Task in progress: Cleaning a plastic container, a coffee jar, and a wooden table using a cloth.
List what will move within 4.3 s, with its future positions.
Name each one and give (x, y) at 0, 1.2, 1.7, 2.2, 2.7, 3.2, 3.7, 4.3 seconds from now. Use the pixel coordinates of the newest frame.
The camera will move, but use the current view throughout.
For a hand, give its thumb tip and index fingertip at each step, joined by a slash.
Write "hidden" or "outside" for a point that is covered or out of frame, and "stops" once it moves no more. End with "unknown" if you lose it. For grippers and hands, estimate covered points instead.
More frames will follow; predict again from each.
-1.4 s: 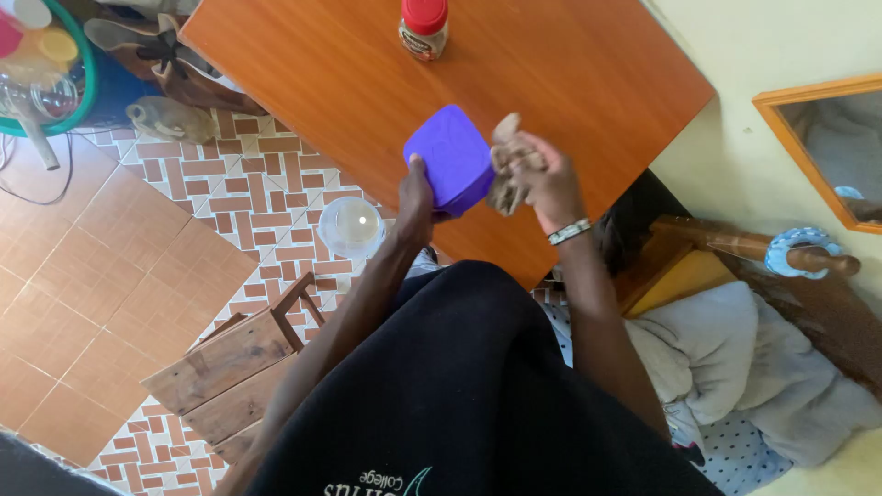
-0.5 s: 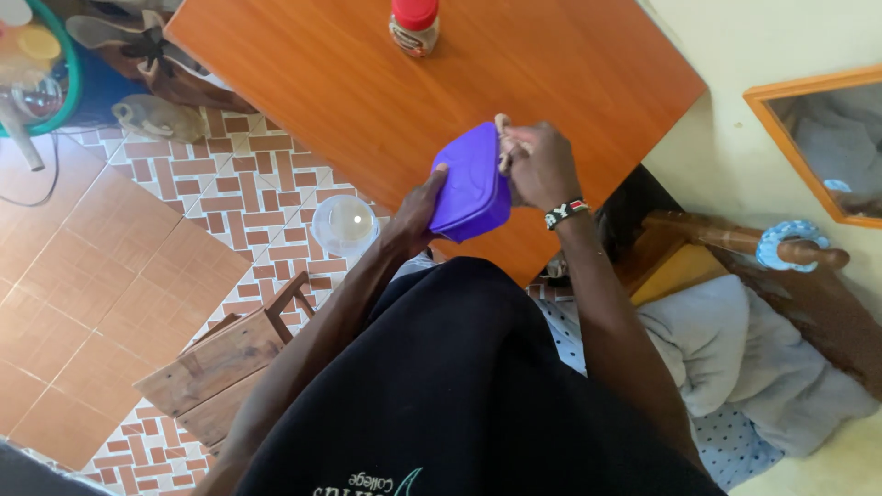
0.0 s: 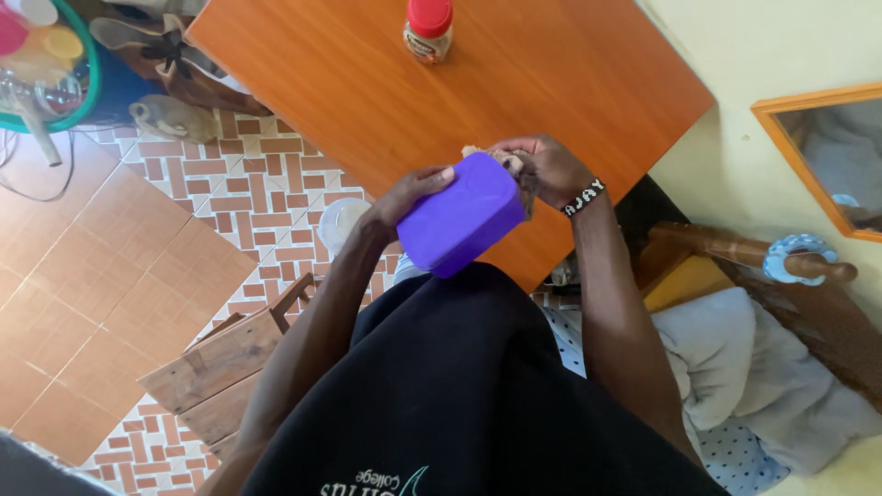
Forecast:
purple plastic container: (460, 215) (489, 169) (499, 145) (458, 157) (458, 155) (466, 149) (455, 142) (458, 157)
beige cloth: (513, 168) (488, 233) (471, 228) (507, 194) (475, 177) (522, 172) (497, 168) (460, 184)
left hand: (449, 169)/(471, 178) (468, 140)/(482, 152) (463, 142)/(484, 153) (442, 153)/(450, 174) (434, 157)/(452, 163) (440, 141)/(454, 153) (446, 133)/(420, 128) (440, 138)/(440, 132)
right hand: (502, 149)/(481, 157) (518, 165)/(496, 159) (491, 177)/(466, 177) (528, 164)/(506, 161) (473, 178)/(483, 178) (536, 138)/(534, 136) (500, 160)/(513, 157) (457, 192)/(451, 181)

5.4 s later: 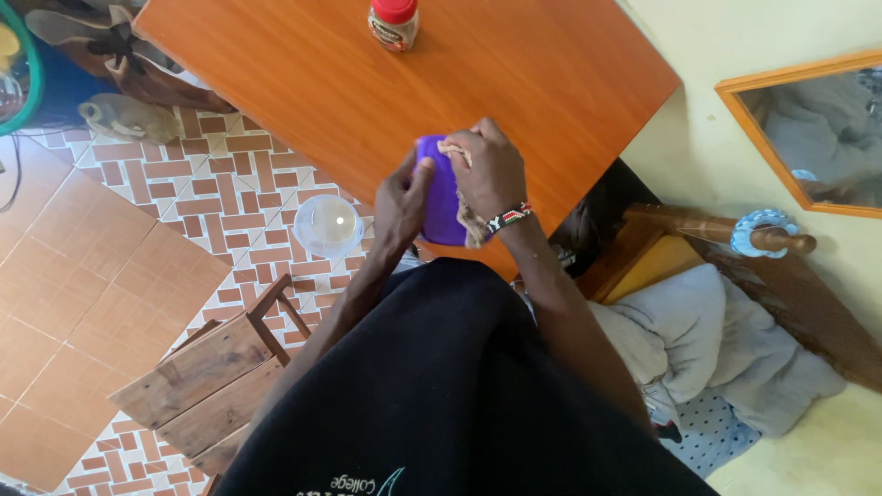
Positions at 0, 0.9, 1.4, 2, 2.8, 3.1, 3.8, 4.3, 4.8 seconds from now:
purple plastic container: (449, 190) (450, 185) (461, 198) (438, 184) (435, 176) (433, 175) (437, 186) (434, 178) (413, 131)
beige cloth: (464, 193) (487, 191) (474, 158) (456, 189) (466, 208) (453, 186) (454, 213) (443, 196) (477, 202)
left hand: (427, 160)/(420, 144) (430, 158)/(415, 136) (442, 172)/(425, 150) (412, 164)/(402, 147) (403, 148)/(401, 144) (410, 150)/(394, 135) (423, 159)/(405, 142) (408, 153)/(397, 140) (368, 135)/(393, 138)
right hand: (450, 150)/(447, 141) (483, 168)/(476, 163) (468, 157)/(465, 151) (449, 193)/(446, 190) (459, 215)/(455, 212) (451, 190)/(454, 184) (438, 170)/(440, 167) (437, 195)/(432, 190) (474, 189)/(477, 179)

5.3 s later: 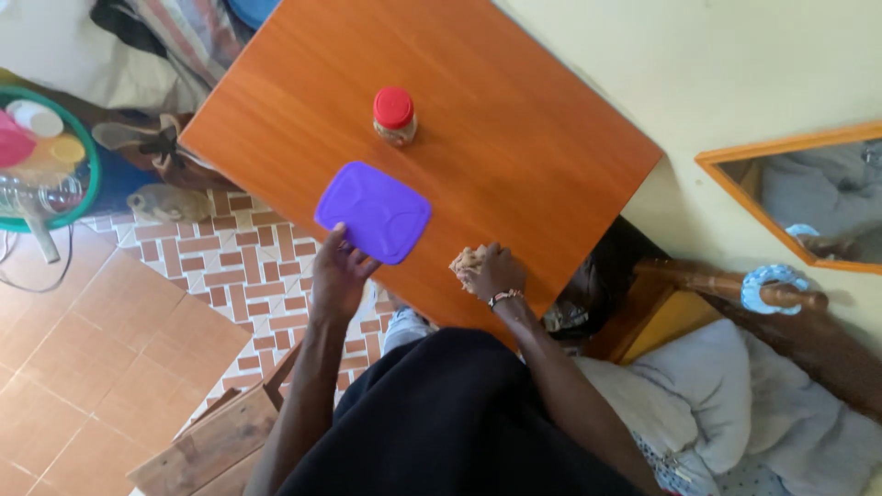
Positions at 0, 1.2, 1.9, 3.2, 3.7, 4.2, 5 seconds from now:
purple plastic container: (373, 212) (384, 21) outside outside stops
beige cloth: (469, 266) (455, 259) (449, 257) (473, 278) (483, 287) (465, 247) (459, 215)
coffee jar with red lid: (395, 117) (395, 117) (395, 117) (395, 117) (391, 187) (434, 277) (435, 268)
left hand: (338, 228)/(356, 223) (371, 28)/(370, 33) outside (410, 120)/(353, 91) (368, 178)/(370, 181) (410, 277)/(433, 276) (409, 260)/(441, 271)
right hand: (464, 276)/(493, 252) (443, 257)/(460, 255) (444, 255)/(459, 253) (472, 268)/(478, 271) (500, 277)/(494, 276) (480, 248)/(475, 260) (442, 236)/(452, 237)

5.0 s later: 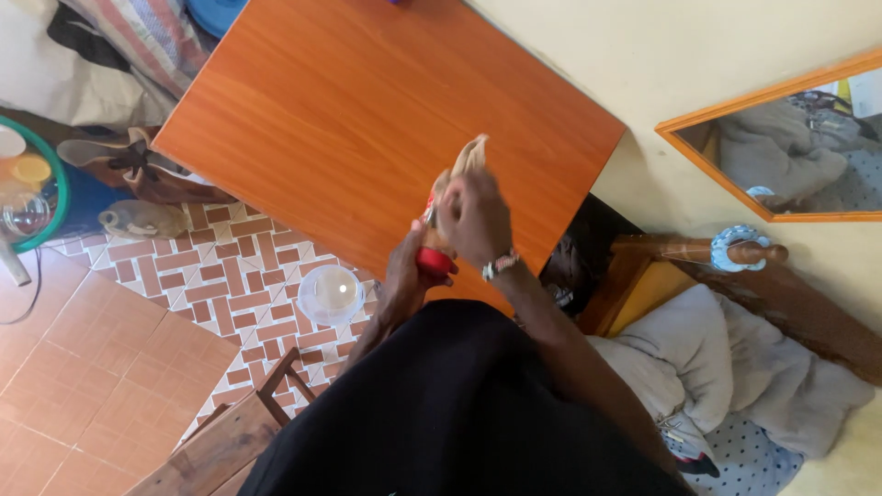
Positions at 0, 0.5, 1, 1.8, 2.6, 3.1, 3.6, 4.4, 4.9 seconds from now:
beige cloth: (459, 172) (451, 175) (471, 206) (444, 233) (441, 235) (445, 209) (451, 205) (440, 203) (517, 182)
coffee jar with red lid: (438, 237) (445, 235) (448, 244) (433, 223) (411, 201) (407, 206) (406, 196) (406, 179) (415, 192)
left hand: (414, 222)/(445, 233) (424, 218)/(450, 216) (440, 244)/(453, 224) (431, 255)/(410, 185) (411, 189)/(374, 163) (400, 172)/(413, 178) (391, 159)/(407, 164) (387, 140)/(409, 145) (393, 155)/(433, 159)
right hand: (445, 194)/(454, 194) (436, 185)/(468, 146) (482, 181)/(469, 189) (443, 164)/(438, 185) (465, 193)/(448, 188) (448, 212)/(449, 191) (442, 224)/(455, 203) (437, 222)/(444, 203) (538, 146)/(543, 122)

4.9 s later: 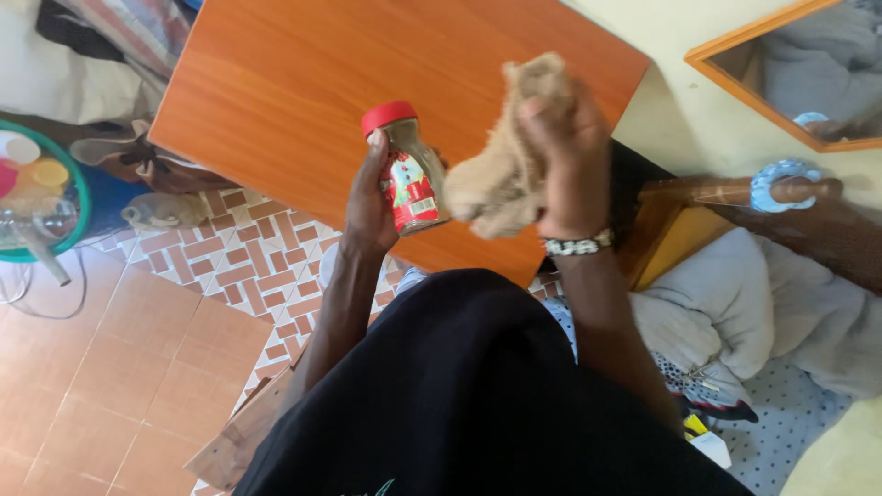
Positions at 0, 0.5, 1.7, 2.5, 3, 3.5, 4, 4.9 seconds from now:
beige cloth: (507, 154) (435, 192) (467, 190) (464, 211) (469, 177) (473, 162) (511, 166) (514, 168)
coffee jar with red lid: (408, 171) (411, 189) (434, 205) (440, 192) (428, 190) (456, 228) (469, 202) (477, 212)
left hand: (373, 138)/(418, 135) (373, 154)/(416, 159) (383, 175)/(433, 154) (405, 154)/(423, 149) (436, 197)/(425, 170) (472, 258)/(490, 214) (508, 235)/(456, 196) (442, 183)/(478, 216)
right hand: (525, 111)/(529, 81) (425, 194)/(433, 181) (444, 194)/(453, 150) (498, 170)/(451, 175) (490, 174)/(461, 179) (501, 211)/(469, 184) (508, 181)/(495, 189) (471, 191)/(460, 176)

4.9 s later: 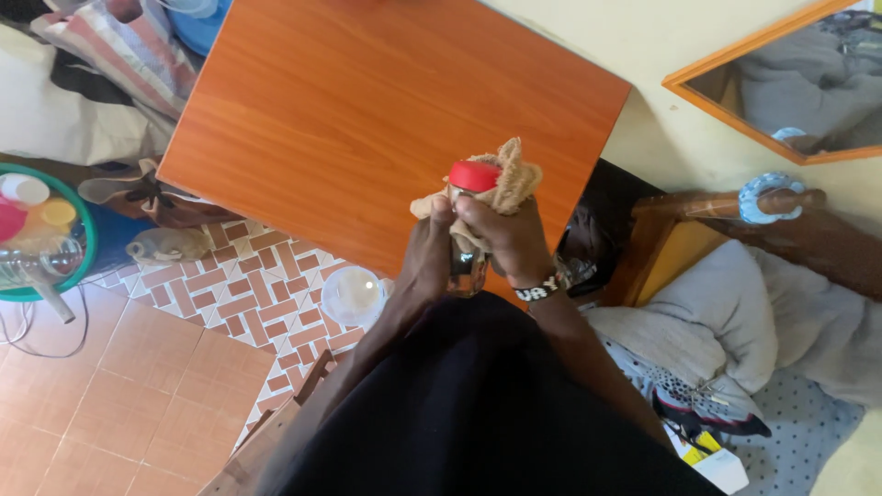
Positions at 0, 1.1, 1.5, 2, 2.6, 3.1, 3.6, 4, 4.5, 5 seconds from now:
beige cloth: (502, 183) (470, 210) (448, 214) (454, 204) (475, 216) (508, 194) (460, 208) (489, 175) (469, 205) (495, 195)
coffee jar with red lid: (469, 226) (449, 202) (418, 199) (420, 200) (447, 215) (474, 216) (420, 198) (448, 210) (433, 200) (448, 225)
left hand: (434, 199)/(471, 231) (417, 192)/(454, 222) (383, 187)/(434, 190) (385, 196)/(434, 201) (414, 196)/(475, 222) (428, 196)/(463, 232) (379, 184)/(443, 186) (409, 174)/(466, 183) (403, 175)/(437, 218) (418, 184)/(469, 197)
right hand: (460, 206)/(450, 192) (445, 212)/(438, 206) (407, 245)/(406, 225) (429, 225)/(430, 233) (480, 188)/(453, 200) (497, 182)/(475, 183) (414, 231)/(437, 199) (487, 158)/(466, 176) (441, 200)/(447, 184) (494, 192)/(473, 176)

